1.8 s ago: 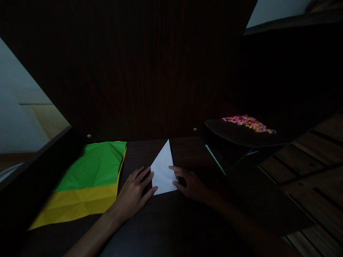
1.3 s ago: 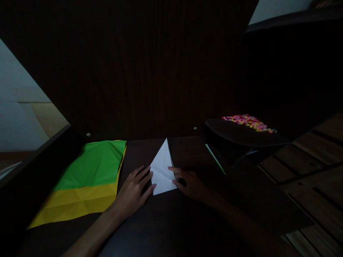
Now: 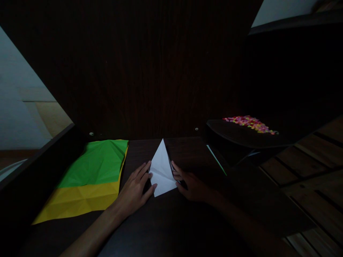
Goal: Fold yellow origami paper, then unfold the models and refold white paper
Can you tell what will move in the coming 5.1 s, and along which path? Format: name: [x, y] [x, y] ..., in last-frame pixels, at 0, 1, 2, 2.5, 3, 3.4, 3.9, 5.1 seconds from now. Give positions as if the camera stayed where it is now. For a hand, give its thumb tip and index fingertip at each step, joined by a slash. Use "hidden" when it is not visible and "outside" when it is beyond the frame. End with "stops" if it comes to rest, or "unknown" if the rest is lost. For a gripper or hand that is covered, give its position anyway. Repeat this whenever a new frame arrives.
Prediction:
white folded origami paper: [163, 171] [163, 177] [165, 180] [165, 183] [165, 183] stops
left hand: [154, 185]/[153, 179] [153, 185]/[154, 166] [158, 192]/[158, 177] [156, 192]/[167, 180] [157, 196]/[165, 177] [153, 190]/[165, 176] [154, 191]/[160, 172] [148, 189]/[163, 182]
right hand: [176, 186]/[171, 162] [177, 188]/[165, 184] [181, 173]/[175, 166] [173, 197]/[165, 173] [174, 199]/[168, 169] [175, 200]/[170, 168] [176, 202]/[171, 167] [175, 191]/[171, 177]

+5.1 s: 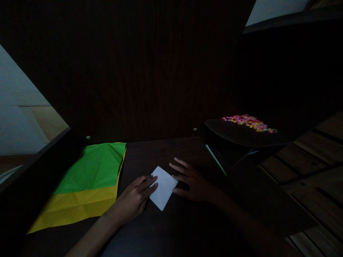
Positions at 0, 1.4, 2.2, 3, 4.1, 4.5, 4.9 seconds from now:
white folded origami paper: [162, 188] [161, 185] [160, 180] stops
left hand: [146, 193]/[161, 185] [155, 197]/[163, 179] [156, 195]/[157, 187] [149, 188]/[158, 181] [149, 191]/[159, 188] [152, 193]/[161, 183] [151, 190]/[158, 184]
right hand: [174, 194]/[170, 180] [175, 202]/[168, 176] [175, 199]/[168, 176] [175, 186]/[168, 174] [174, 188]/[166, 181] stops

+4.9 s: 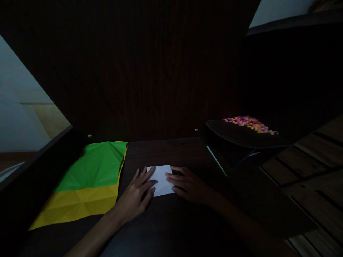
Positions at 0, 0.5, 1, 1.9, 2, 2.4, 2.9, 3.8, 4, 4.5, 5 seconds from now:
white folded origami paper: [161, 181] [162, 181] [162, 182] [165, 194] [165, 195] [166, 197] [167, 198] [165, 195] [165, 192] stops
left hand: [152, 189]/[159, 183] [152, 191]/[162, 183] [153, 191]/[159, 173] [154, 199]/[165, 183] [154, 198]/[166, 184] [158, 205]/[170, 191] [162, 209]/[174, 195] [159, 201]/[166, 187] [160, 201]/[166, 187] [162, 204]/[166, 186] [165, 207]/[166, 186]
right hand: [174, 190]/[165, 180] [173, 189]/[166, 180] [174, 189]/[166, 181] [176, 192]/[166, 191] [177, 192]/[167, 192] [178, 192]/[168, 193] [178, 192]/[171, 196] [179, 189]/[169, 190] [178, 186]/[169, 186] [170, 193]/[167, 184] [168, 192]/[165, 183]

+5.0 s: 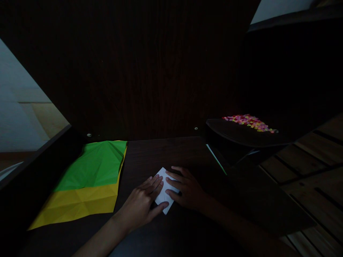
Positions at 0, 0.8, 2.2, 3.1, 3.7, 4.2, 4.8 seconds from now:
white folded origami paper: [164, 190] [165, 189] [162, 179] [159, 169] [167, 189] stops
left hand: [165, 206]/[166, 185] [164, 208]/[172, 194] [154, 197]/[166, 189] [147, 178]/[149, 176] [157, 183]/[158, 184] [158, 184]/[159, 185] [159, 186]/[161, 179]
right hand: [168, 191]/[165, 182] [172, 182]/[168, 178] [177, 181]/[168, 178] [175, 179]/[176, 160] [173, 181]/[172, 170] [172, 190]/[170, 176] [172, 185]/[170, 175]

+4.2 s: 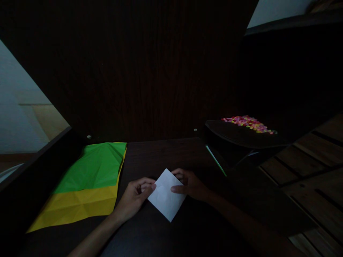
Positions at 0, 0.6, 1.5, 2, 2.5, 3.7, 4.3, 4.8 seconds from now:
white folded origami paper: [167, 195] [168, 193] [171, 196] [171, 197] [168, 205] [162, 188] stops
left hand: [158, 186]/[158, 187] [158, 188]/[160, 181] [159, 192]/[162, 187] [159, 195]/[162, 189] [162, 205]/[166, 201] [159, 194]/[162, 181] [162, 195]/[165, 186] [165, 203]/[162, 191]
right hand: [171, 192]/[169, 178] [172, 187]/[169, 176] [174, 177]/[169, 175] [174, 184]/[171, 180] [169, 196]/[164, 188] [174, 200]/[167, 188] [171, 189]/[171, 192] [170, 187]/[172, 178]

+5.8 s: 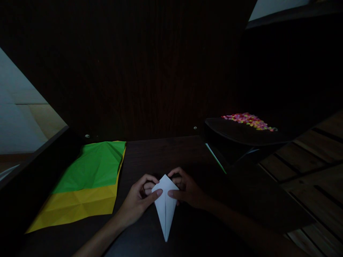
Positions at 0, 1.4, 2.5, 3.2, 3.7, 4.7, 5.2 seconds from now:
white folded origami paper: [166, 200] [164, 202] [166, 200] [164, 206] [165, 203] [164, 196] [163, 192]
left hand: [162, 191]/[161, 186] [162, 191]/[162, 180] [159, 186]/[160, 177] [163, 195]/[164, 186] [161, 191]/[164, 182] [159, 183]/[157, 177] [161, 190]/[161, 177]
right hand: [169, 195]/[170, 178] [173, 192]/[168, 195] [168, 184]/[172, 194] [168, 191]/[173, 204] [167, 188]/[171, 197] [169, 185]/[173, 178] [169, 187]/[165, 177]

